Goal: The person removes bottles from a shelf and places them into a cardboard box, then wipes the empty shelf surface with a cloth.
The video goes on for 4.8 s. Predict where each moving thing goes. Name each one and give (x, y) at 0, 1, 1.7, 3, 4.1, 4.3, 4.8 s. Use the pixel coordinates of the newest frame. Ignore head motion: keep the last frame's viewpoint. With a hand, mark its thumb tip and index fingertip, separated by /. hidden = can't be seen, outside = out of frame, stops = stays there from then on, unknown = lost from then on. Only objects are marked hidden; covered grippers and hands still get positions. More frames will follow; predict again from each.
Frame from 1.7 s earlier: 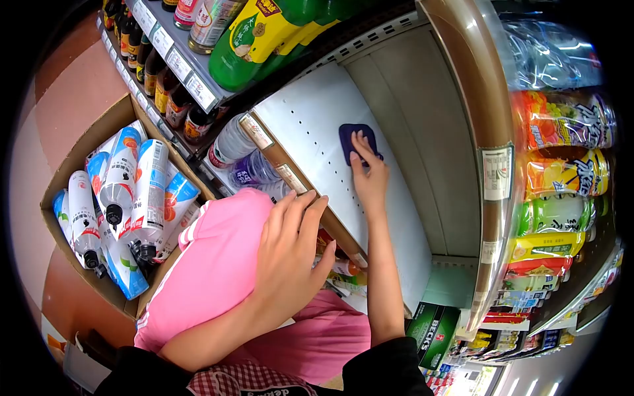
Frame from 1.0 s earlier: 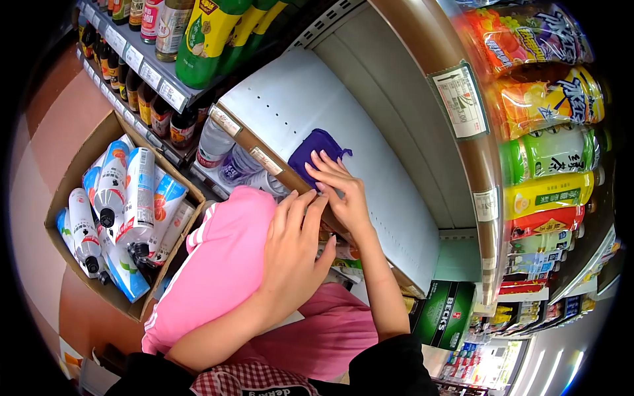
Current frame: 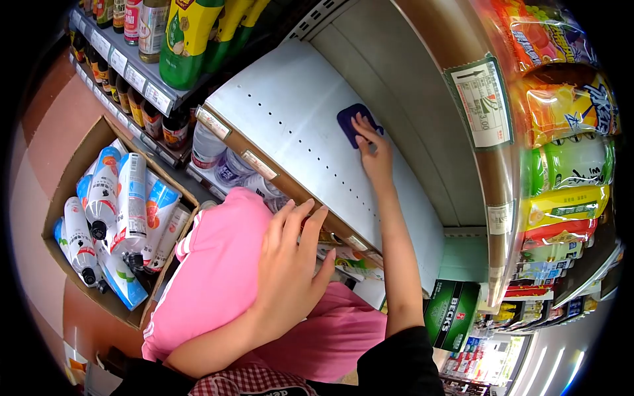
purple cleaning cloth: (358, 125) (382, 133) (351, 186) (364, 206) (385, 144) (394, 149) (389, 151)
left hand: (325, 252)/(323, 210) (322, 248)/(312, 208) (331, 285)/(332, 254) (335, 302)/(342, 277) (328, 277)/(331, 249) (331, 290)/(330, 263) (332, 323)/(334, 301)
right hand: (359, 137)/(353, 120) (380, 144)/(380, 131) (350, 204)/(346, 186) (357, 220)/(357, 205) (390, 150)/(393, 142) (392, 158)/(395, 149) (387, 158)/(390, 148)

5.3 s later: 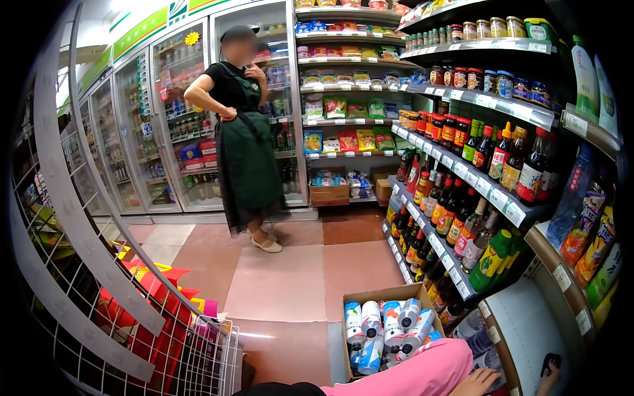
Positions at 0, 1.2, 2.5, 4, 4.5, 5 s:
purple cleaning cloth: (551, 365) (535, 382) (545, 382) (558, 374) hidden hidden
left hand: outside/(499, 376) outside/(503, 381) outside outside unknown
right hand: (546, 371)/(551, 364) (529, 391)/(532, 384) (538, 389)/(543, 380) unknown

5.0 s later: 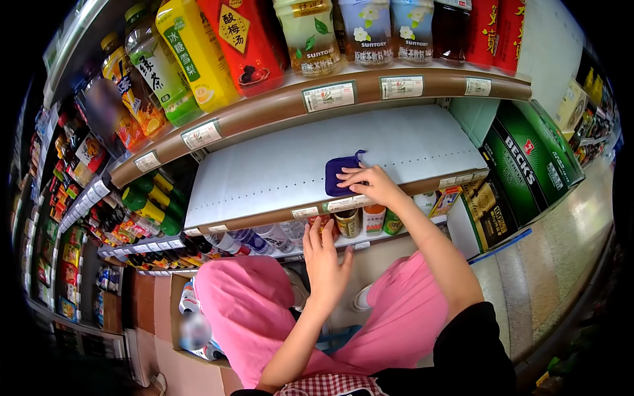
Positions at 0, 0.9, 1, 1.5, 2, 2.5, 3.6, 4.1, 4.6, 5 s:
purple cleaning cloth: (344, 175) (368, 166) (364, 159) (344, 135) (358, 133) (371, 131) (398, 163) (414, 155) (386, 125) (383, 117)
left hand: (345, 249)/(331, 222) (374, 234)/(362, 204) (376, 230)/(362, 198) (380, 223)/(361, 185) (391, 221)/(372, 181) (395, 225)/(376, 182) (401, 223)/(385, 180) (418, 221)/(408, 176) (420, 220)/(415, 176) (420, 219)/(415, 176)
right hand: (352, 188)/(341, 185) (372, 183)/(364, 173) (367, 176)/(359, 165) (340, 129)/(340, 114) (354, 113)/(361, 98) (368, 122)/(371, 107) (405, 179)/(396, 172) (420, 169)/(411, 160) (390, 117)/(387, 113) (389, 115)/(387, 111)

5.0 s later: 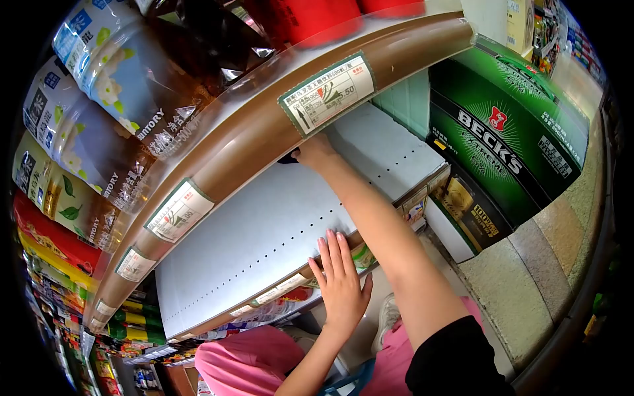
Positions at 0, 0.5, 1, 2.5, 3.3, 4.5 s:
purple cleaning cloth: (289, 157) (341, 125) (384, 107) (389, 127) (411, 157) (222, 277)
right hand: (294, 152)/(291, 147) (342, 116)/(339, 112) (354, 112)/(355, 107) (389, 137)/(384, 127) (407, 172)/(401, 160) (229, 293)/(219, 282)

